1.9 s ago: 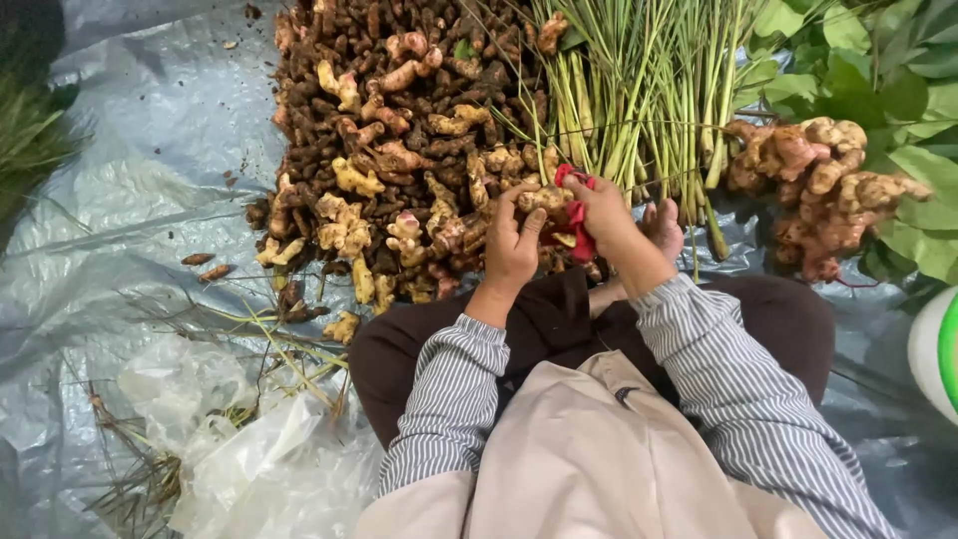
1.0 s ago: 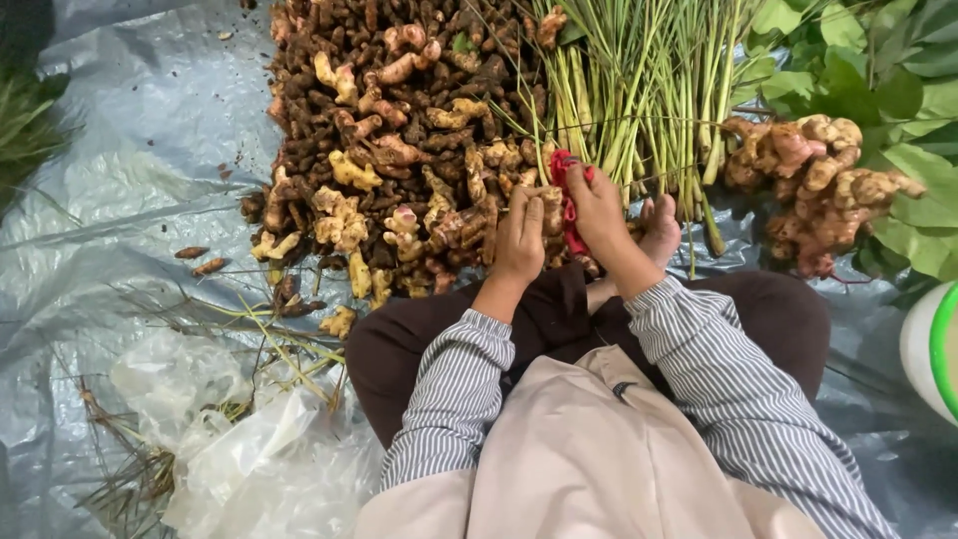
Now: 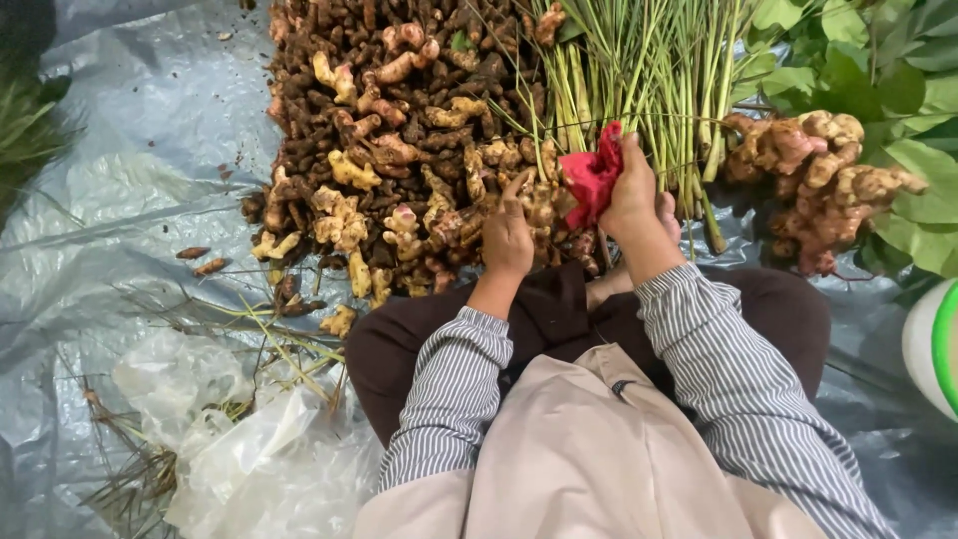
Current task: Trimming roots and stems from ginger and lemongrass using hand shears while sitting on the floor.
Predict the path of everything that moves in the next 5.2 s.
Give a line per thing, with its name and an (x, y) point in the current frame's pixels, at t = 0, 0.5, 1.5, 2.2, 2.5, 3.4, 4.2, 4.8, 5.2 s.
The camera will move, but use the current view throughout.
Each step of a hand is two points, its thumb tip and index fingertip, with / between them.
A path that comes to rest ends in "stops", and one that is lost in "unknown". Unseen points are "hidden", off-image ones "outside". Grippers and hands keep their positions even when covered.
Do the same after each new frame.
red cloth: (591, 178) (548, 178) (559, 176) (567, 192) (562, 189) (562, 179) (552, 199) (573, 232) (542, 202)
knobby tan ginger root: (542, 204) (535, 206) (545, 208) (549, 208) (538, 207) (537, 189) (525, 191) (551, 200) (520, 191)
left hand: (510, 198)/(522, 171) (532, 205)/(518, 166) (539, 208)/(531, 163) (527, 199)/(531, 162) (517, 194)/(525, 167) (543, 205)/(534, 177) (524, 187)/(523, 159) (539, 203)/(543, 185) (507, 195)/(518, 188)
right hand: (637, 134)/(607, 145) (537, 196)/(536, 180) (561, 171)/(556, 166) (576, 166)/(563, 166) (541, 201)/(538, 178) (552, 182)/(556, 178) (541, 184)/(534, 178) (564, 185)/(559, 193) (537, 198)/(538, 191)

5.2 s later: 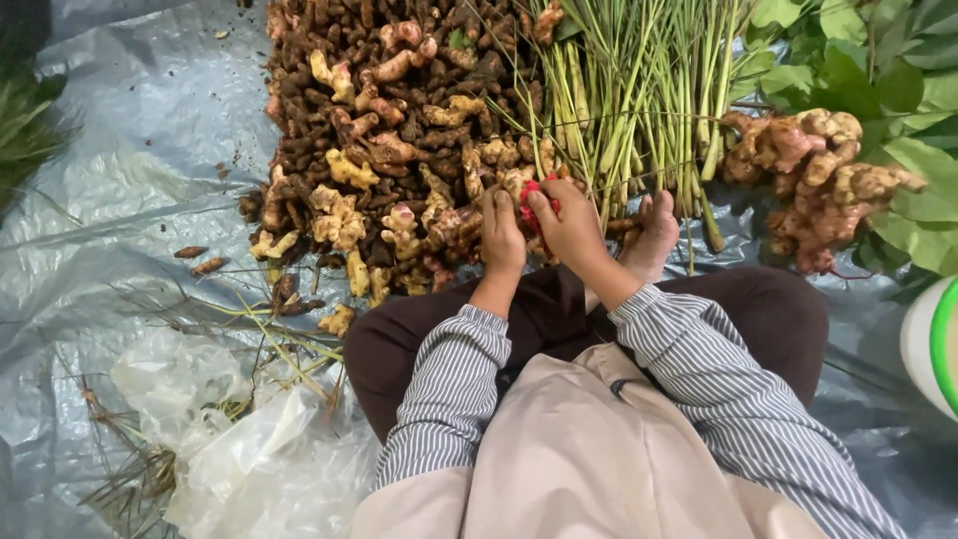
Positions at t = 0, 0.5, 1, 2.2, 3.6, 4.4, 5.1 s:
red cloth: (536, 199) (561, 189) (553, 205) (543, 182) (568, 197) (563, 203) (579, 172)
knobby tan ginger root: (513, 189) (531, 190) (536, 202) (519, 197) (543, 203) (504, 174) (534, 195)
left hand: (500, 193)/(511, 185) (516, 194)/(523, 166) (534, 202)/(535, 165) (506, 179)/(535, 178) (515, 190)/(545, 165) (479, 164)/(471, 161) (516, 180)/(530, 159)
right hand: (531, 196)/(532, 189) (558, 165)/(546, 161) (545, 186)/(541, 180) (526, 197)/(523, 162) (573, 165)/(562, 164) (583, 155)/(563, 171) (596, 137)/(579, 122)

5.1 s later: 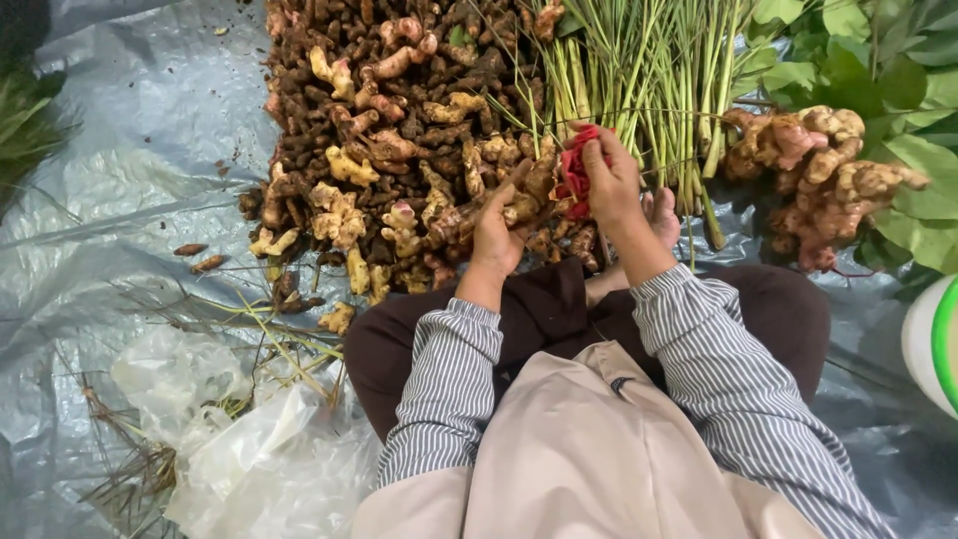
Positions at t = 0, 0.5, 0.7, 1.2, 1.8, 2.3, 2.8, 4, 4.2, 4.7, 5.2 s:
red cloth: (576, 172) (543, 198) (543, 213) (562, 203) (579, 180) (550, 188) (591, 191) (547, 197) (561, 195) (586, 237) (544, 198)
knobby tan ginger root: (531, 195) (531, 201) (536, 201) (553, 211) (545, 207) (543, 213) (555, 207) (525, 196) (540, 196) (568, 209) (517, 184)
left hand: (513, 180)/(527, 159) (524, 193)/(525, 177) (533, 201)/(535, 182) (549, 210)/(555, 190) (522, 198)/(538, 186) (540, 207)/(542, 187) (526, 196)/(540, 181) (534, 199)/(528, 181) (544, 207)/(540, 186) (568, 220)/(567, 190) (528, 198)/(525, 178)
right hand: (593, 137)/(576, 122) (540, 187)/(530, 176) (548, 181)/(540, 184) (563, 174)/(578, 180) (601, 131)/(576, 144) (549, 172)/(553, 182) (610, 141)/(595, 153) (544, 177)/(542, 186) (570, 165)/(562, 186) (596, 274)/(610, 177) (532, 189)/(545, 188)

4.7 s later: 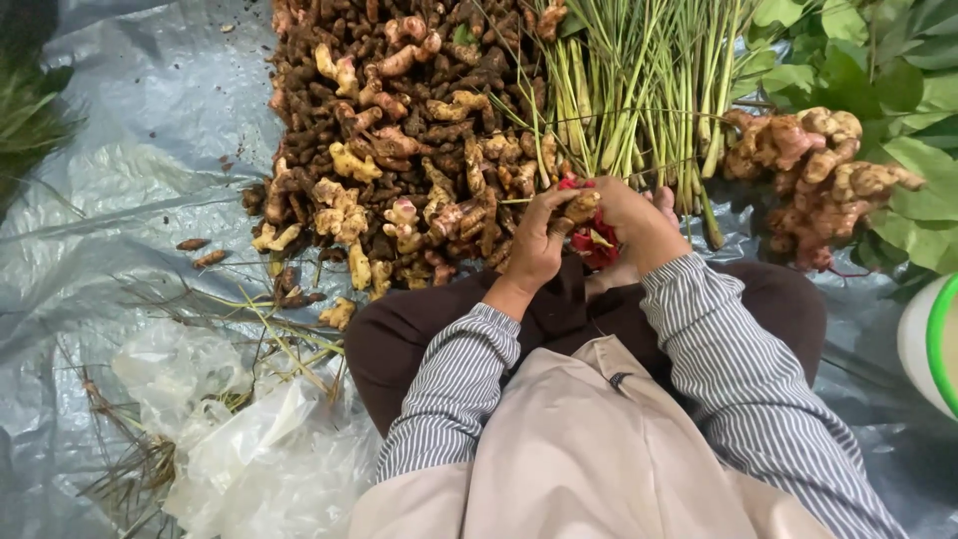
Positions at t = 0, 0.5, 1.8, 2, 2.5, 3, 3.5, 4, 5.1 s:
red cloth: (593, 237) (553, 197) (586, 196) (596, 187) (563, 206) (577, 186) (589, 195) (570, 182) (590, 169)
knobby tan ginger root: (576, 208) (526, 182) (560, 194) (547, 198) (541, 220) (542, 209) (557, 198) (552, 201) (497, 175)
left hand: (576, 219)/(576, 189) (537, 196)/(534, 176) (556, 201)/(557, 174) (533, 188)/(533, 167) (530, 180)/(536, 220) (528, 179)/(560, 206) (532, 195)/(539, 192) (551, 198)/(561, 209) (500, 164)/(486, 176)
right hand: (602, 274)/(619, 177) (540, 187)/(553, 187) (591, 156)/(582, 169) (637, 141)/(603, 148) (555, 172)/(550, 180) (554, 191)/(558, 157) (625, 138)/(611, 156) (565, 179)/(568, 178) (572, 160)/(599, 152)

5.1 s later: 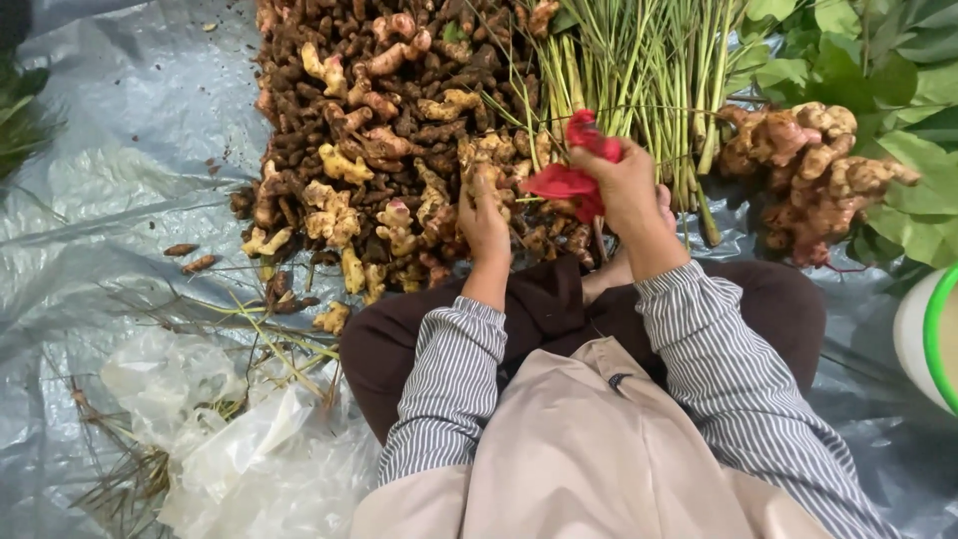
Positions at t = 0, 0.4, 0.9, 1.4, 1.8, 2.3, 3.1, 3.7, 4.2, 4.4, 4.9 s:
red cloth: (578, 166) (528, 190) (552, 175) (571, 207) (573, 198) (577, 214) (577, 174) (564, 185) (551, 160) (577, 178) (629, 141)
knobby tan ginger root: (485, 174) (500, 181) (529, 185) (553, 201) (544, 207) (558, 206) (535, 180) (529, 181) (524, 188) (550, 187) (594, 116)
left hand: (488, 163)/(475, 175) (493, 181)/(494, 169) (527, 190)/(542, 182) (555, 202)/(555, 187) (525, 182)/(556, 209) (560, 209)/(571, 184) (529, 179)/(512, 157) (541, 188)/(518, 166) (536, 190)/(527, 173) (551, 199)/(541, 174) (478, 175)/(475, 165)
right hand: (560, 157)/(587, 149) (561, 164)/(540, 156) (512, 214)/(532, 167) (567, 164)/(564, 178) (602, 119)/(578, 160) (585, 155)/(576, 169) (600, 145)/(584, 160) (570, 152)/(562, 161) (531, 177)/(535, 141) (573, 139)/(562, 151) (620, 107)/(623, 100)

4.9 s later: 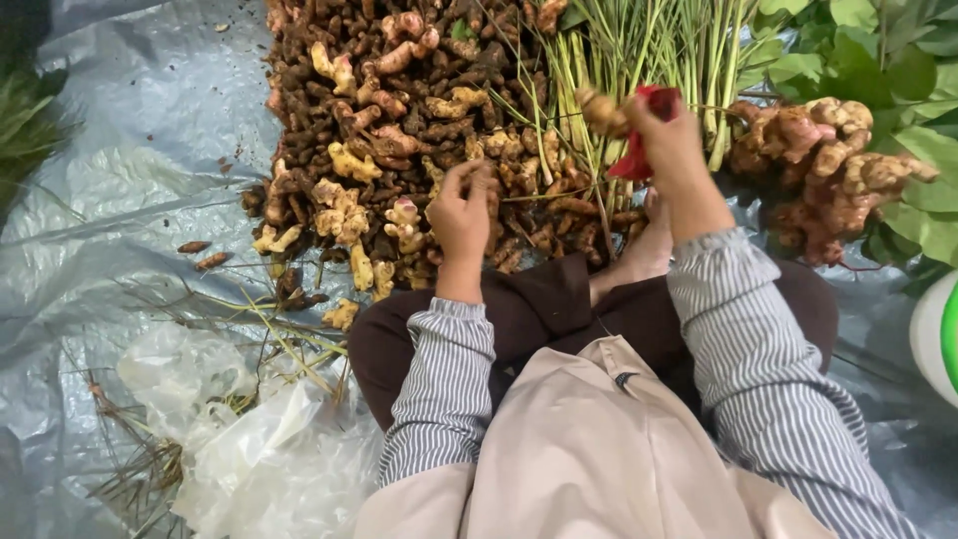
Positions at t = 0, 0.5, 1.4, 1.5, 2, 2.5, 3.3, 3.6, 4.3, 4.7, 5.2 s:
red cloth: (641, 138) (697, 135) (509, 204) (525, 198) (553, 176) (549, 198) (572, 204) (548, 204) (597, 236) (543, 198) (565, 240)
knobby tan ginger root: (605, 112) (671, 107) stops
pale yellow ginger root: (474, 151) (475, 158) (483, 174) (483, 174) (530, 204) (518, 187) (517, 180) (520, 179) (544, 205) (516, 176) (538, 197)
left hand: (486, 173)/(484, 163) (485, 178)/(460, 172) (465, 189)/(479, 190) (459, 185)/(471, 182) (535, 202)/(545, 207) (489, 192)/(507, 183) (482, 196)/(502, 181) (491, 194)/(505, 179) (510, 206)/(532, 192) (486, 194)/(501, 179) (501, 199)/(525, 185)
right hand: (632, 103)/(635, 96) (692, 117)/(727, 103) (514, 230)/(516, 223) (526, 218)/(519, 208) (543, 182)/(549, 182) (553, 161)/(529, 168) (581, 153)/(573, 172) (544, 192)/(540, 177) (571, 200)/(565, 200) (541, 182)/(539, 184) (566, 196)/(541, 196)

